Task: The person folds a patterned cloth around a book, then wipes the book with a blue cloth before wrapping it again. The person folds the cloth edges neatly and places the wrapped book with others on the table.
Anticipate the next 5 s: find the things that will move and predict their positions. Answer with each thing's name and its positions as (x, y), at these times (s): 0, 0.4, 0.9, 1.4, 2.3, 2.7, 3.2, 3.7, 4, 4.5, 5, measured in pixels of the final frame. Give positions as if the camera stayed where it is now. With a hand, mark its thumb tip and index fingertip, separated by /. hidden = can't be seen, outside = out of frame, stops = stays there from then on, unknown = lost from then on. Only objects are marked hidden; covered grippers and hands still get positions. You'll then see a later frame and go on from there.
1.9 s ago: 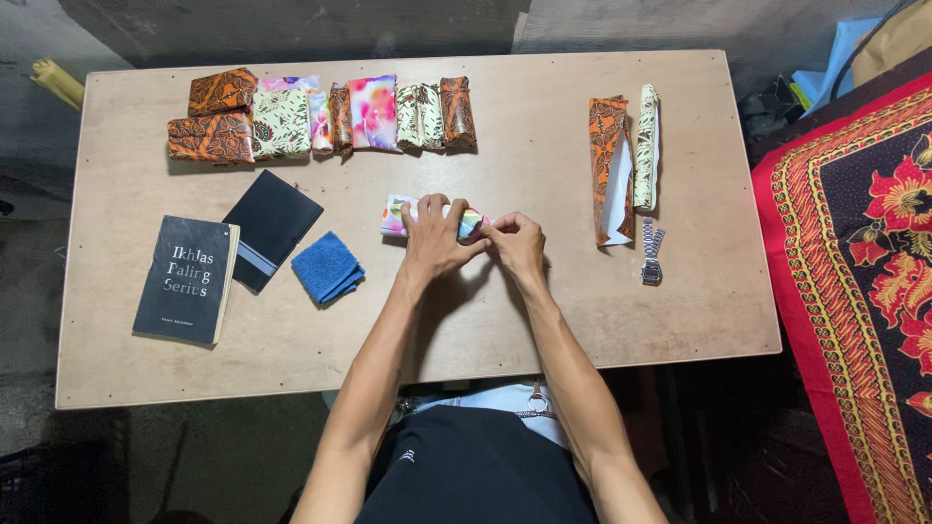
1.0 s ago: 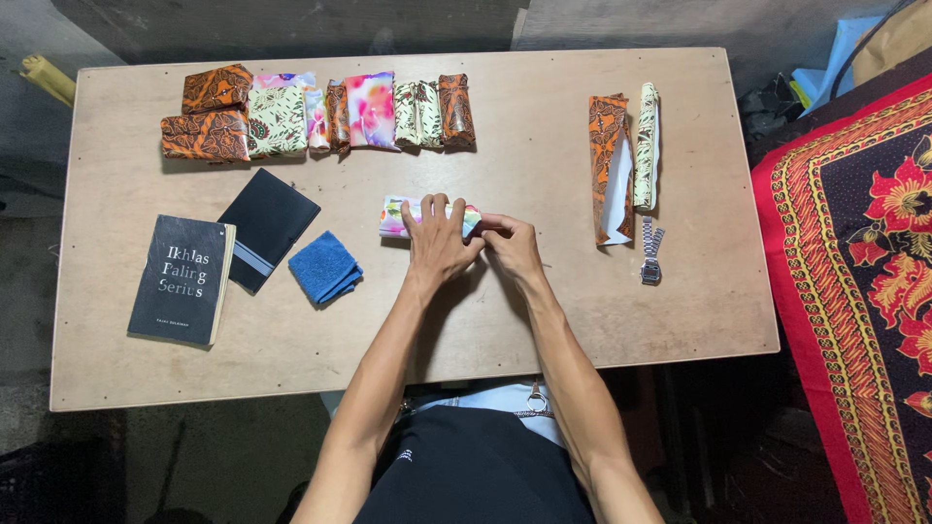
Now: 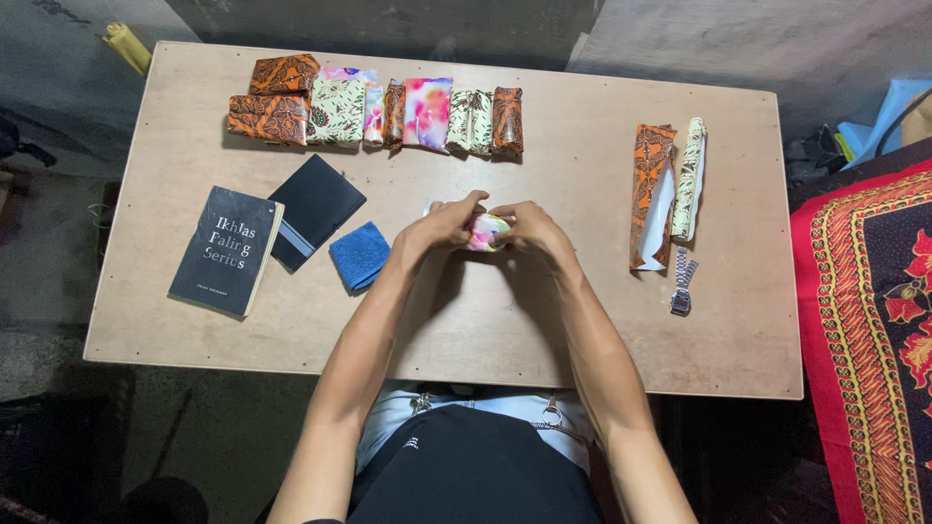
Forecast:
left hand: (476, 244)/(487, 195) (442, 251)/(439, 213) (406, 250)/(433, 220) (414, 259)/(427, 227) (428, 234)/(431, 226) (420, 246)/(432, 233) (420, 249)/(431, 236) (428, 230)/(429, 220) (431, 229)/(430, 214) (437, 225)/(444, 212) (415, 207)/(411, 207)

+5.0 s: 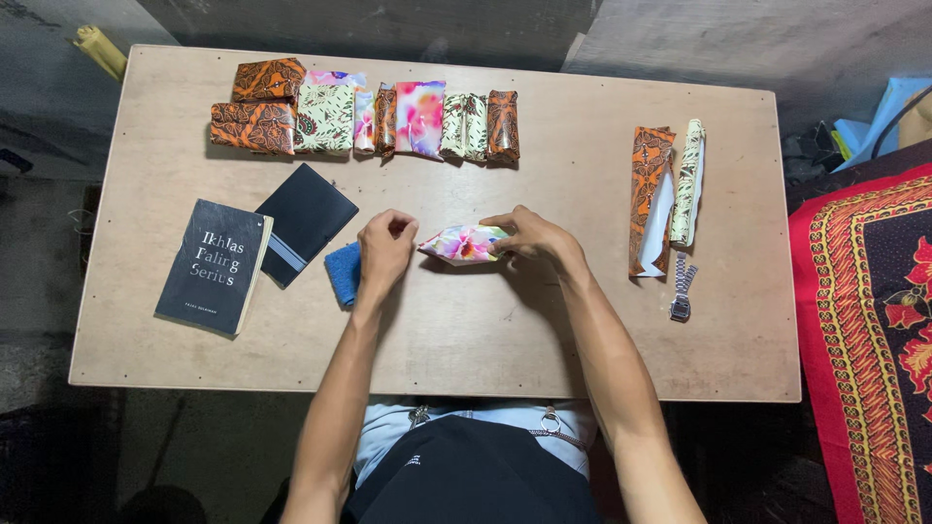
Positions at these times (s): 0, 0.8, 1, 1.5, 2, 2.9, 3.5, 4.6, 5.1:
pink floral wrapped package: (465, 245) (468, 243) (469, 242) (469, 245) (471, 243) (488, 251) (494, 248) (488, 243) (484, 234)
left hand: (416, 221)/(411, 220) (428, 233)/(425, 229) (429, 224)/(425, 222) (429, 231)/(429, 227) (434, 232)/(432, 222) (470, 246)/(480, 231) (478, 232)/(483, 220) (452, 226)/(451, 226) (445, 224)/(443, 219)
right hand: (495, 252)/(483, 225) (490, 252)/(481, 230) (485, 253)/(482, 235) (486, 256)/(483, 234) (487, 260)/(488, 230) (506, 274)/(501, 241) (508, 274)/(505, 238) (496, 254)/(498, 234) (494, 245)/(528, 212)

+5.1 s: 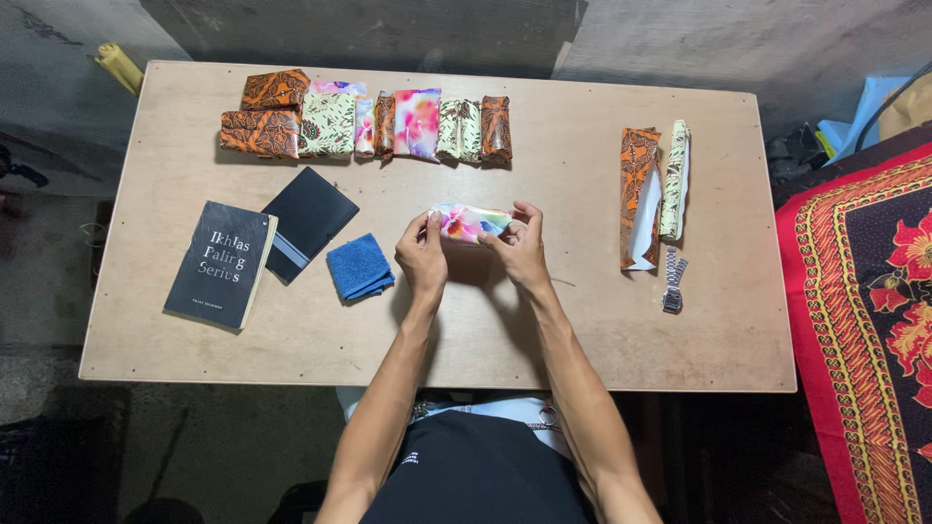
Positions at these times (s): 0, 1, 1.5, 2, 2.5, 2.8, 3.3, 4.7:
pink floral wrapped package: (473, 224) (475, 209) (480, 213) (476, 213) (496, 198) (532, 153) (532, 123) (528, 121)
orange batik wrapping paper sheet: (639, 198) (639, 198) (639, 198) (639, 198) (639, 198) (639, 198) (639, 198) (635, 169)
left hand: (436, 213)/(434, 211) (443, 232)/(440, 223) (443, 220)/(435, 209) (440, 222)/(437, 218) (476, 192)/(464, 178) (523, 128)/(519, 112) (533, 97)/(526, 84) (649, 185)/(624, 166)
right hand: (484, 235)/(516, 204) (526, 212)/(518, 218) (511, 229)/(518, 229) (503, 225)/(509, 196) (529, 212)/(531, 199) (553, 179)/(562, 174) (539, 143)/(546, 148) (645, 210)/(650, 208)

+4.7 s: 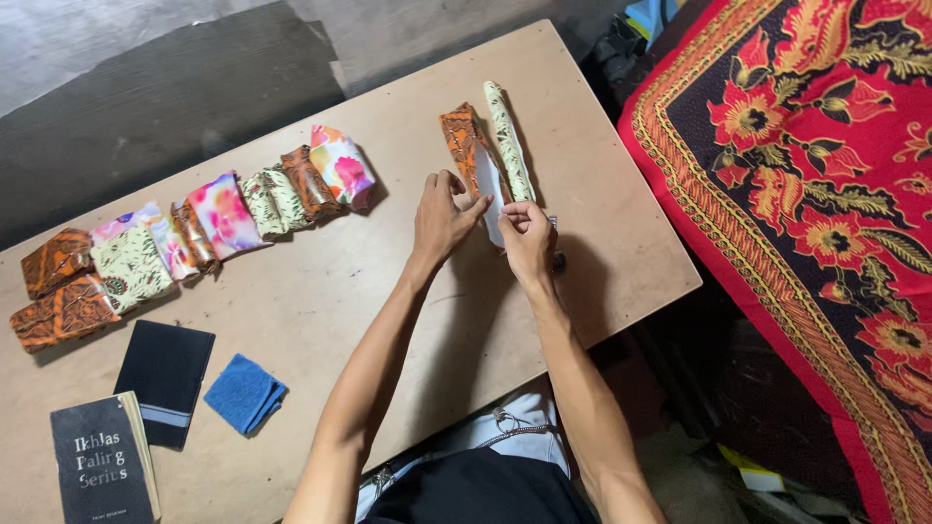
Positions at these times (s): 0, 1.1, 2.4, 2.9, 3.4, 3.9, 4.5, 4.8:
orange batik wrapping paper sheet: (478, 172) (463, 166) (507, 168) stops
cream leaf-patterned wrapping paper sheet: (510, 144) (510, 144) (328, 275) (334, 312) (335, 315) (350, 320) (376, 297) (356, 306)
left hand: (488, 198)/(457, 188) (458, 204)/(442, 182) (349, 291)/(333, 285) (335, 348)/(331, 335) (295, 343)/(268, 335) (319, 339)/(280, 336) (279, 358)/(245, 333) (364, 337)/(356, 320)
right hand: (501, 216)/(505, 211) (497, 214)/(507, 194) (380, 313)/(379, 301) (330, 333)/(340, 333) (348, 330)/(356, 334) (362, 312)/(374, 320) (387, 286)/(401, 296) (372, 297)/(386, 305)

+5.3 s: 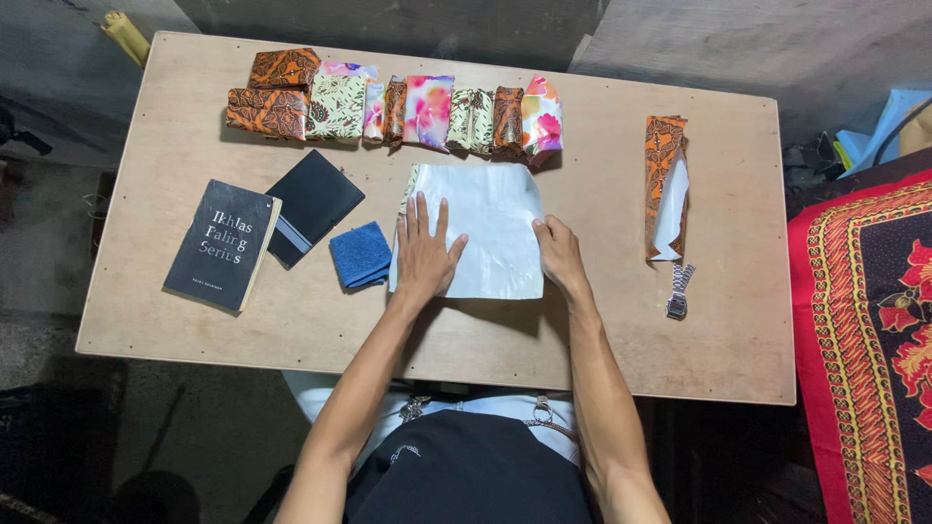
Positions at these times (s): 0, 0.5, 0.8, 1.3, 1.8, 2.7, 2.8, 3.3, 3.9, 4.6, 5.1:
folded blue cloth: (360, 256) (360, 256) (360, 256) (360, 256) (360, 256) (358, 255) (355, 253) (370, 229) (362, 230) (487, 210) (483, 189)
black notebook with grey stripe: (313, 207) (313, 207) (313, 207) (313, 207) (313, 207) (313, 207) (313, 207) (306, 198) (317, 205) (424, 190) (492, 216)
left hand: (468, 235)/(444, 196) (463, 241)/(425, 200) (468, 245)/(460, 204) (462, 244)/(430, 195) (477, 241)/(461, 195) (338, 256)/(318, 253) (341, 260)/(313, 243) (296, 255)/(277, 232) (297, 262)/(273, 242) (398, 223)/(396, 191) (454, 203)/(472, 185)
right hand: (537, 220)/(544, 237) (525, 235)/(522, 205) (475, 242)/(478, 209) (493, 247)/(519, 205) (488, 240)/(499, 196) (362, 251)/(358, 222) (359, 255)/(353, 224) (355, 209)/(354, 192) (334, 202)/(358, 187) (490, 178)/(487, 180) (489, 228)/(475, 181)

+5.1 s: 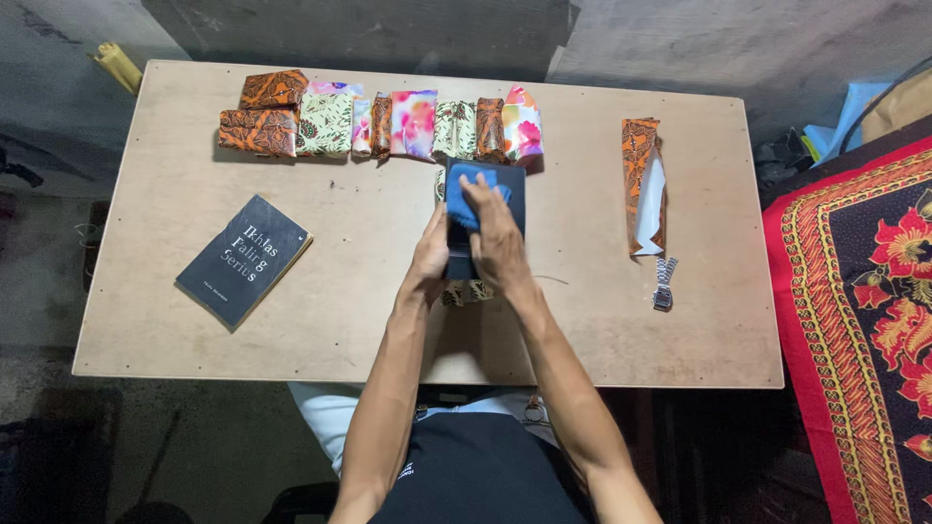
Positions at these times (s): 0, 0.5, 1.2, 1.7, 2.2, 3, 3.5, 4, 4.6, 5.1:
folded blue cloth: (475, 195) (492, 194) (467, 244) (548, 231) (474, 235) (502, 196) (513, 196) (500, 199) (468, 213) (472, 207)
black notebook with grey stripe: (485, 221) (483, 232) (477, 214) (497, 237) (489, 218) (458, 218) (460, 227) (449, 208) (485, 221) (501, 235)
left hand: (448, 207)/(465, 191) (447, 216)/(470, 209) (433, 202)/(460, 200) (463, 215)/(479, 218) (430, 194)/(473, 198) (409, 215)/(447, 210) (405, 223)/(439, 216) (399, 209)/(438, 199) (431, 209)/(466, 202) (440, 218)/(469, 210)
right hand: (483, 229)/(468, 184) (489, 224)/(481, 177) (473, 276)/(447, 244) (522, 233)/(517, 216) (482, 269)/(456, 233) (506, 223)/(499, 177) (513, 213)/(512, 174) (496, 222)/(490, 180) (465, 245)/(453, 209) (473, 241)/(453, 208)

